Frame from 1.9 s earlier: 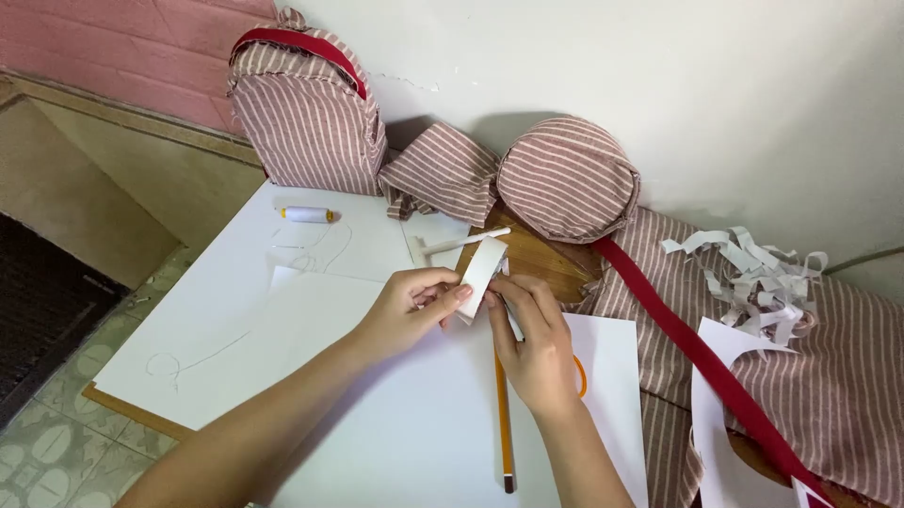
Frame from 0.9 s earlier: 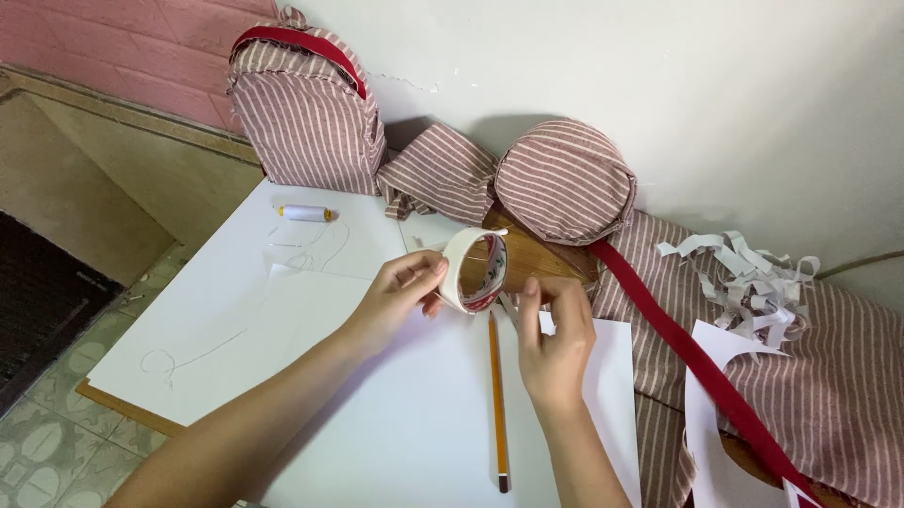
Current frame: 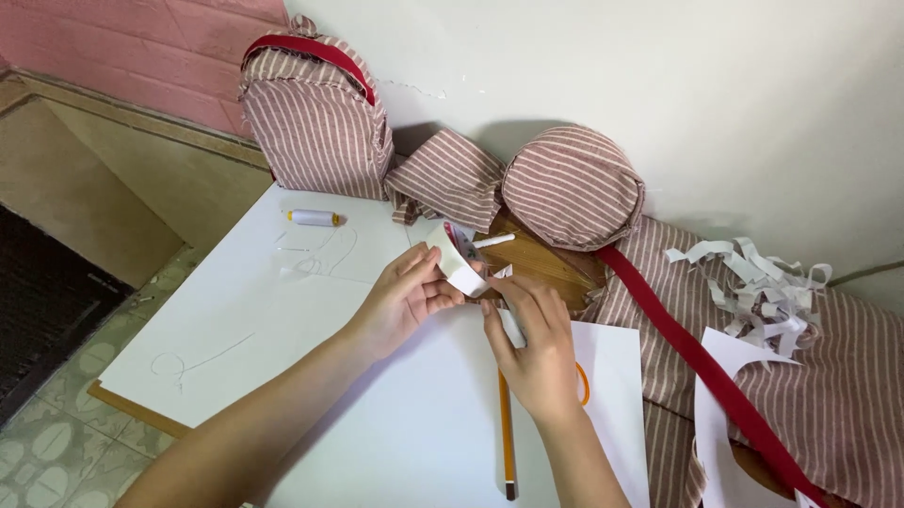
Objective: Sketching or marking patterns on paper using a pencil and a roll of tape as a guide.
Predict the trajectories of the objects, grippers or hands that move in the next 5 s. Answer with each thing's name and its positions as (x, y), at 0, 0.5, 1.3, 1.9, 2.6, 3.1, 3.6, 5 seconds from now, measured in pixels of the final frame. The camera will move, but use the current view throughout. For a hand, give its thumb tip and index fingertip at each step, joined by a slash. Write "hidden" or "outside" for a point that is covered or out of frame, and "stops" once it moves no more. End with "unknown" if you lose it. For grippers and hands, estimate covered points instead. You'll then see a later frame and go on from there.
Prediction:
white tape roll: (459, 258) (489, 261) (503, 262) (502, 263) (502, 261) (504, 265) (523, 257) (501, 257)
left hand: (442, 243)/(443, 263) (472, 289)/(494, 262) (282, 248)/(277, 244) (280, 228)/(276, 228) (289, 232)/(285, 232) (331, 227)/(319, 209) (478, 258)/(479, 248) (479, 268)/(477, 262)
right hand: (488, 302)/(489, 283) (498, 309)/(515, 282) (504, 306)/(517, 284) (504, 305)/(516, 285) (502, 304)/(515, 284) (501, 308)/(515, 285) (509, 301)/(523, 282) (496, 304)/(515, 293)

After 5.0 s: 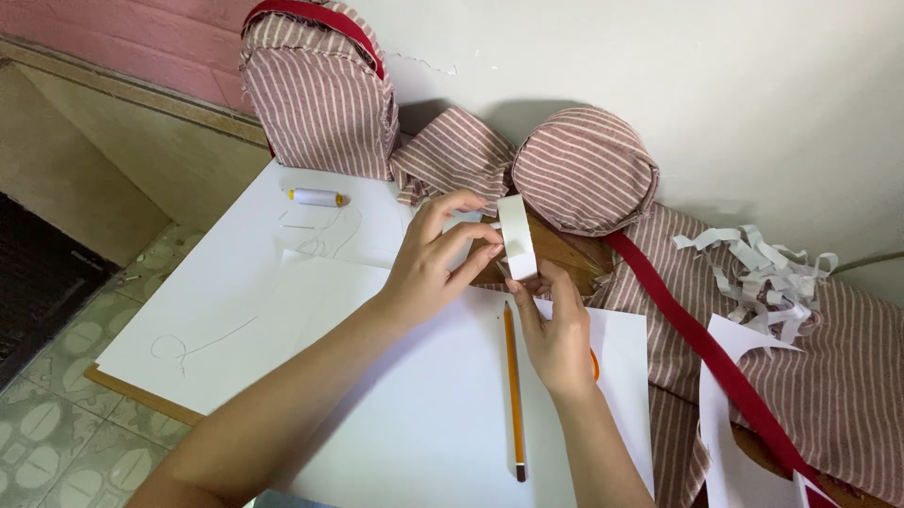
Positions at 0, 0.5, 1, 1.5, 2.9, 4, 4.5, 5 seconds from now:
left hand: (496, 247)/(494, 241) (496, 247)/(493, 244) (495, 246)/(492, 244) (480, 227)/(480, 221) (471, 215)/(483, 239) (488, 234)/(491, 204) (488, 233)/(492, 203) (477, 223)/(485, 195)
right hand: (509, 284)/(529, 273) (505, 284)/(525, 274) (510, 283)/(531, 272) (516, 281)/(536, 269) (519, 279)/(540, 266) (559, 270)/(557, 243) (554, 269)/(560, 237) (553, 276)/(558, 251)

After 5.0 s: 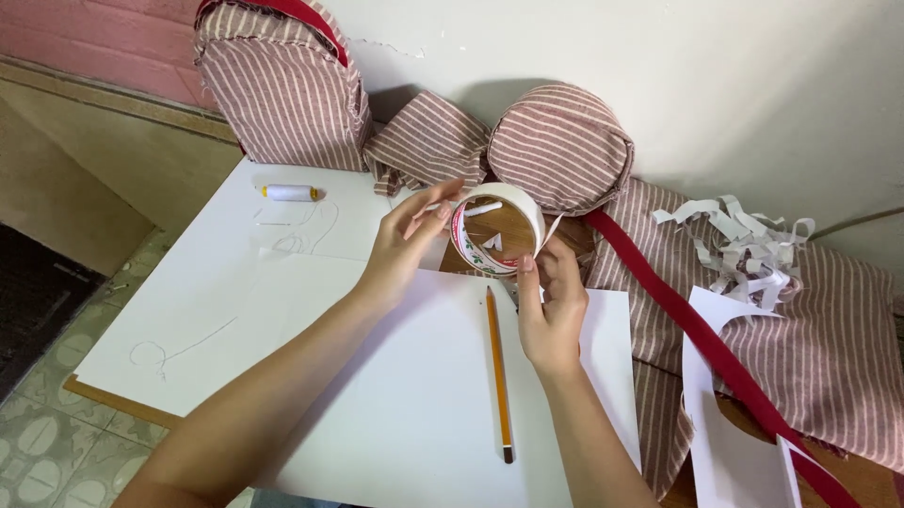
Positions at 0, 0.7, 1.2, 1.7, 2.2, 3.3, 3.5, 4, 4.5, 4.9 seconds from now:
left hand: (450, 210)/(459, 181) (444, 206)/(447, 196) (446, 206)/(446, 195) (446, 207)/(446, 198) (443, 206)/(445, 199) (431, 207)/(426, 233) (435, 208)/(426, 232) (440, 206)/(428, 231) (439, 206)/(425, 231) (435, 207)/(431, 213)
right hand: (531, 259)/(535, 234) (512, 264)/(525, 239) (510, 264)/(522, 239) (509, 266)/(521, 241) (507, 265)/(520, 241) (505, 265)/(519, 245) (506, 265)/(519, 243) (505, 267)/(518, 244) (505, 267)/(517, 243) (511, 271)/(524, 242)

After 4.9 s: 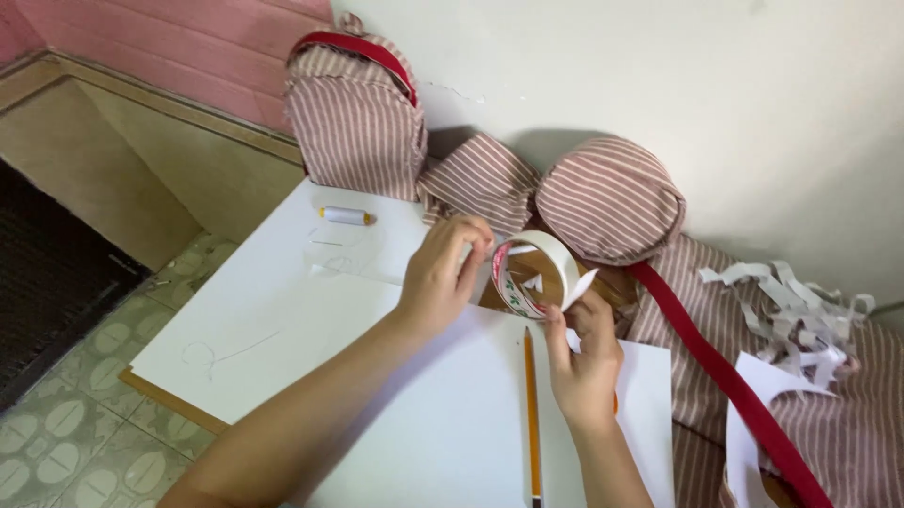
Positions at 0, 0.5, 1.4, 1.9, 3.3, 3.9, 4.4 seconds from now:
white tape roll: (535, 275) (534, 276) (533, 263) (514, 235) (505, 275) stops
orange pencil: (533, 416) (533, 416) (533, 416) (524, 406) outside (369, 325) (376, 366)
left hand: (486, 245)/(482, 251) (486, 246)/(484, 254) (498, 246)/(511, 237) (478, 226)/(491, 228) (203, 389)/(223, 374) (224, 454)/(210, 449) (211, 440)/(229, 393)
right hand: (555, 315)/(570, 288) (556, 316)/(572, 289) (571, 283)/(576, 260) (523, 410)/(525, 391) outside (378, 316)/(363, 310) (424, 319)/(378, 364)

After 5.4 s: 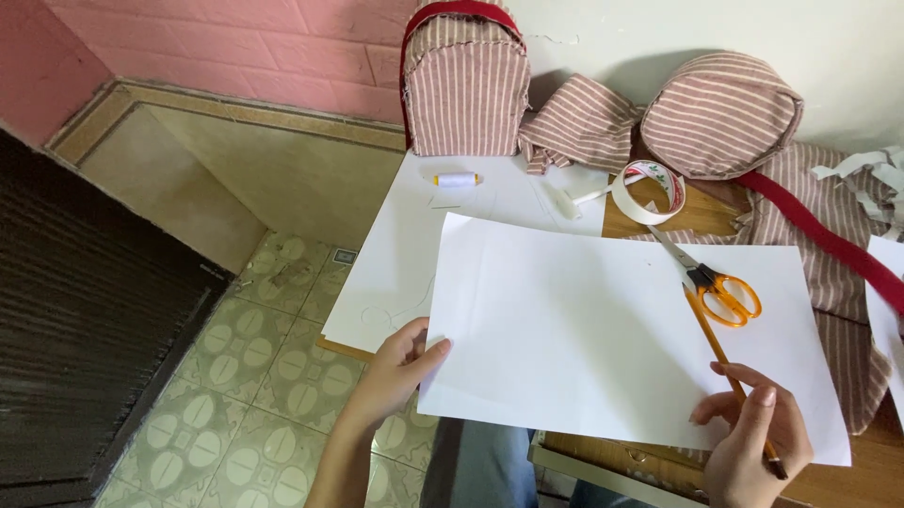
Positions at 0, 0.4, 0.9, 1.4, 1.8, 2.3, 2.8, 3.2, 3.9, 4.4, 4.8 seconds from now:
orange pencil: (732, 378) (726, 376) (723, 376) (720, 380) (720, 388) (682, 404) (662, 385) (638, 431) (673, 418) (522, 286) (610, 241)
left hand: (448, 343)/(448, 349) (448, 342)/(452, 342) (446, 342)/(455, 335) (446, 343)/(455, 334) (447, 343)/(453, 325) (443, 374)/(424, 318) (444, 374)/(419, 319) (453, 390)/(431, 339) (462, 403)/(441, 358) (455, 394)/(430, 346) (451, 395)/(432, 345)
right hand: (771, 383)/(725, 379) (762, 381)/(716, 374) (757, 380)/(713, 373) (757, 381)/(711, 375) (775, 394)/(715, 376) (670, 369)/(671, 405) (649, 344)/(625, 374) (620, 410)/(614, 400) (626, 397)/(638, 395) (516, 280)/(510, 278) (646, 211)/(627, 238)

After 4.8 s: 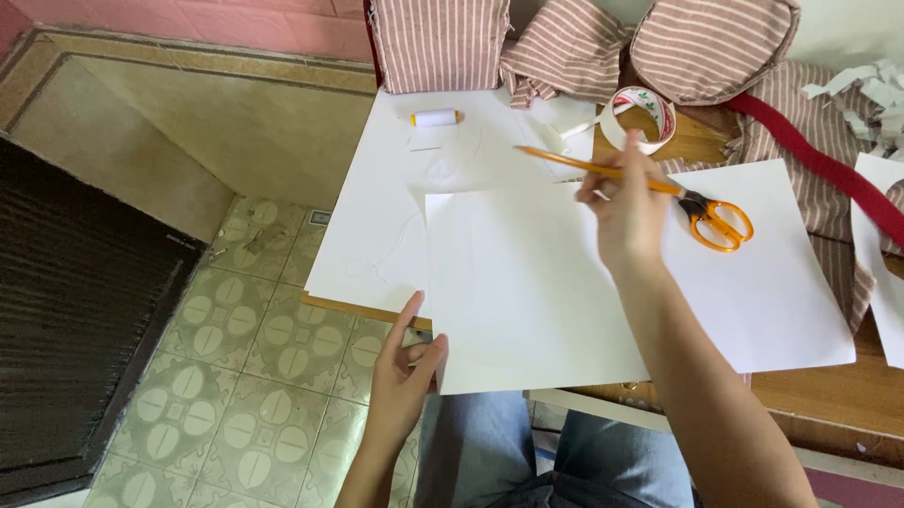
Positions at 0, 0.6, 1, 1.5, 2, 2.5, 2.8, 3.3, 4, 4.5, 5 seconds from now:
orange pencil: (599, 169) (595, 181) (529, 204) (524, 221) (509, 237) (508, 244) (508, 250) (508, 257) (508, 234) (506, 244) (508, 249)
left hand: (441, 340)/(418, 292) (437, 333)/(423, 292) (435, 331)/(421, 291) (432, 330)/(421, 293) stops
right hand: (635, 135)/(615, 166) (632, 142)/(590, 178) (543, 173)/(519, 200) (511, 198)/(522, 228) (501, 210)/(494, 241) (502, 216)/(493, 247) (500, 224)/(493, 255) (502, 238)/(498, 268) (502, 214)/(493, 238) (501, 222)/(495, 248) (502, 227)/(493, 252)

